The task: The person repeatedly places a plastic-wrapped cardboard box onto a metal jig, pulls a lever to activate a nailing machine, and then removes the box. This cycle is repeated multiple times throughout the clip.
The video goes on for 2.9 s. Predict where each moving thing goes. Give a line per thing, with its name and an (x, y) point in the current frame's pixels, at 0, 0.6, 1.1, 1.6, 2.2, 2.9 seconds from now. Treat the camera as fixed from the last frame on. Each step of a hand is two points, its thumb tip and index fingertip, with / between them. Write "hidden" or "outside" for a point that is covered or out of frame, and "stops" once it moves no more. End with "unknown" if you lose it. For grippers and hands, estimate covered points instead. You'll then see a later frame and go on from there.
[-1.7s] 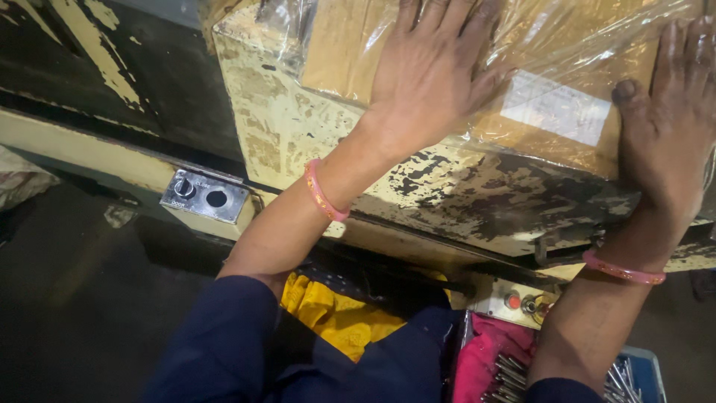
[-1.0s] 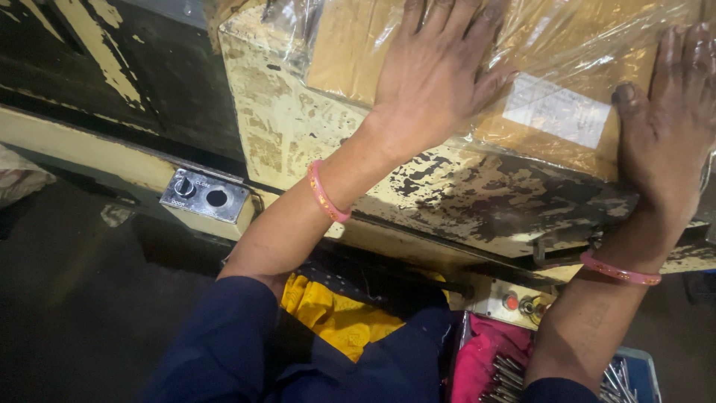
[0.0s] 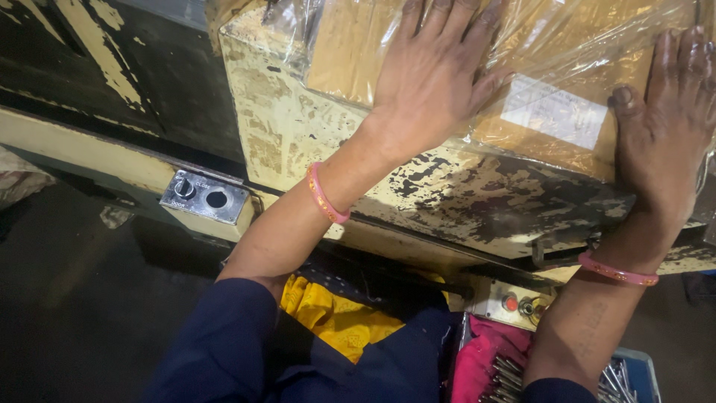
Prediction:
left hand: (507, 69)/outside (507, 71)/outside (507, 71)/outside (508, 73)/outside (507, 71)/(489, 3) (504, 72)/(482, 15)

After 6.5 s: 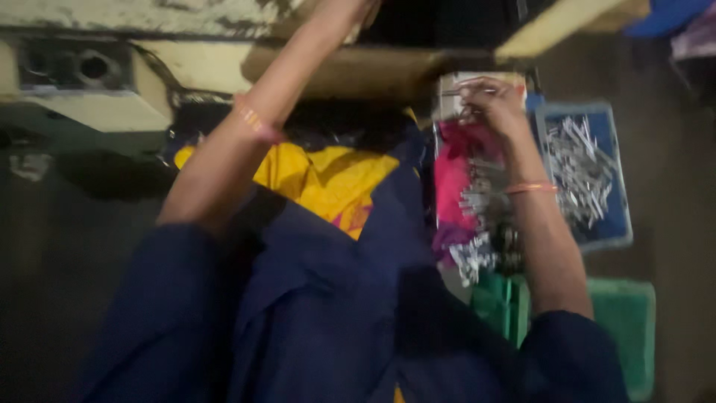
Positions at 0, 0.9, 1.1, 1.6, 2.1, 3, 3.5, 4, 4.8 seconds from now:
sliding machine door with plastic-wrapped cardboard cover: (190, 16) outside outside outside outside outside outside outside outside
black rotary switch knob: (36, 65) (36, 65) (36, 65) (36, 65) (36, 65) (69, 77) (84, 82) (81, 78) (44, 30)
steel pin: (463, 92) outside hidden hidden hidden hidden hidden hidden hidden
left hand: outside/(358, 7) outside outside (244, 1)/(239, 1) (246, 9)/(245, 6) (94, 29)/(69, 13) (82, 76)/(81, 84) (78, 69)/(86, 89) outside
right hand: (466, 93)/(464, 89) outside outside outside outside outside outside outside outside

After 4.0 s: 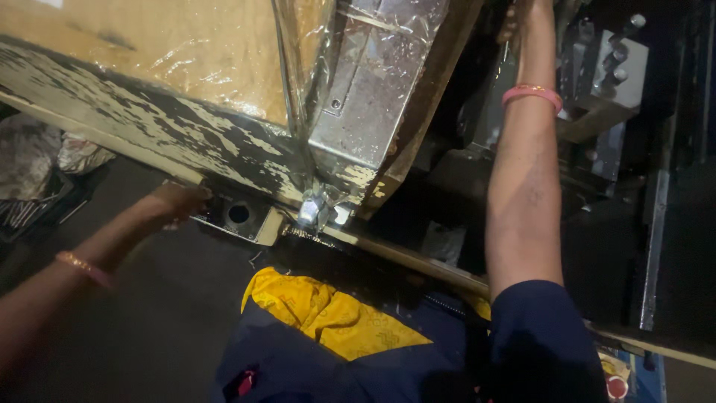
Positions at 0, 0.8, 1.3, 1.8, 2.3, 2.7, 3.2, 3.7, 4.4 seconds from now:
sliding machine door with plastic-wrapped cardboard cover: (207, 95) (193, 117) (241, 159) (284, 192) (375, 211) (417, 186) (491, 174) stops
black rotary switch knob: (205, 205) (183, 214) stops
steel pin: (506, 47) (471, 84) outside hidden hidden hidden hidden hidden hidden
left hand: (208, 194)/(206, 207) (289, 231)/(288, 192) (300, 214)/(263, 170) (400, 280)/(368, 223) (547, 376)/(557, 313) (582, 394)/(615, 331) (552, 229)/(520, 186) (480, 75)/(430, 84) (479, 97)/(442, 50)
right hand: outside/(511, 6) (465, 88)/(474, 88) outside outside/(562, 383) (501, 400)/(526, 364) (521, 398)/(540, 376) (641, 360)/(712, 322) unknown

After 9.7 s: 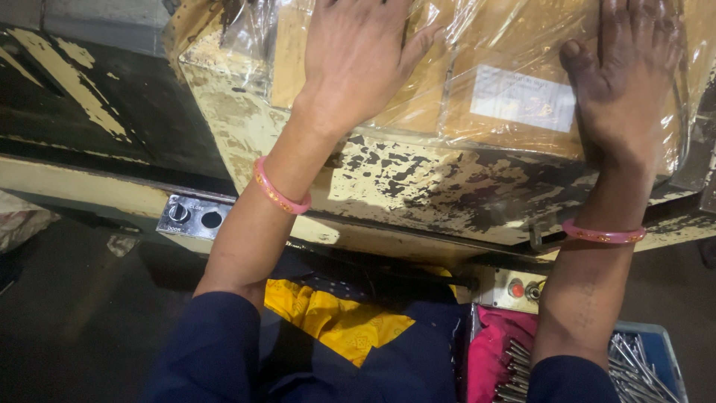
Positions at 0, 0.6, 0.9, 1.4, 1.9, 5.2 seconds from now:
sliding machine door with plastic-wrapped cardboard cover: (444, 130) (444, 130) (444, 130) (444, 130) (444, 130) (351, 197)
left hand: (436, 29)/outside (437, 30)/outside (437, 31)/outside (436, 30)/outside (438, 27)/outside (531, 232)/(519, 228)
right hand: (564, 44)/outside (565, 45)/outside (565, 45)/outside (567, 45)/outside (570, 44)/outside (529, 340)/(533, 329)

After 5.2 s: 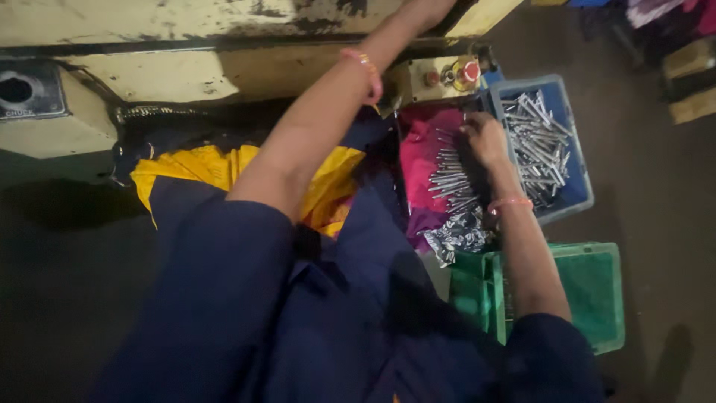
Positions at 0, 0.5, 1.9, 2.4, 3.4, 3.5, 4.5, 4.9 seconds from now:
sliding machine door with plastic-wrapped cardboard cover: (235, 18) outside outside outside outside stops
black rotary switch knob: outside outside outside outside (18, 98) (25, 106) (11, 115) outside
steel pin: (465, 119) (410, 69) outside outside hidden hidden hidden hidden
left hand: outside outside outside (198, 8)/(194, 3) (24, 71)/outside (21, 87)/(7, 93) outside/(13, 108) (2, 80)/outside
right hand: (463, 130)/(465, 119) (418, 45)/(410, 57) outside outside outside outside outside outside

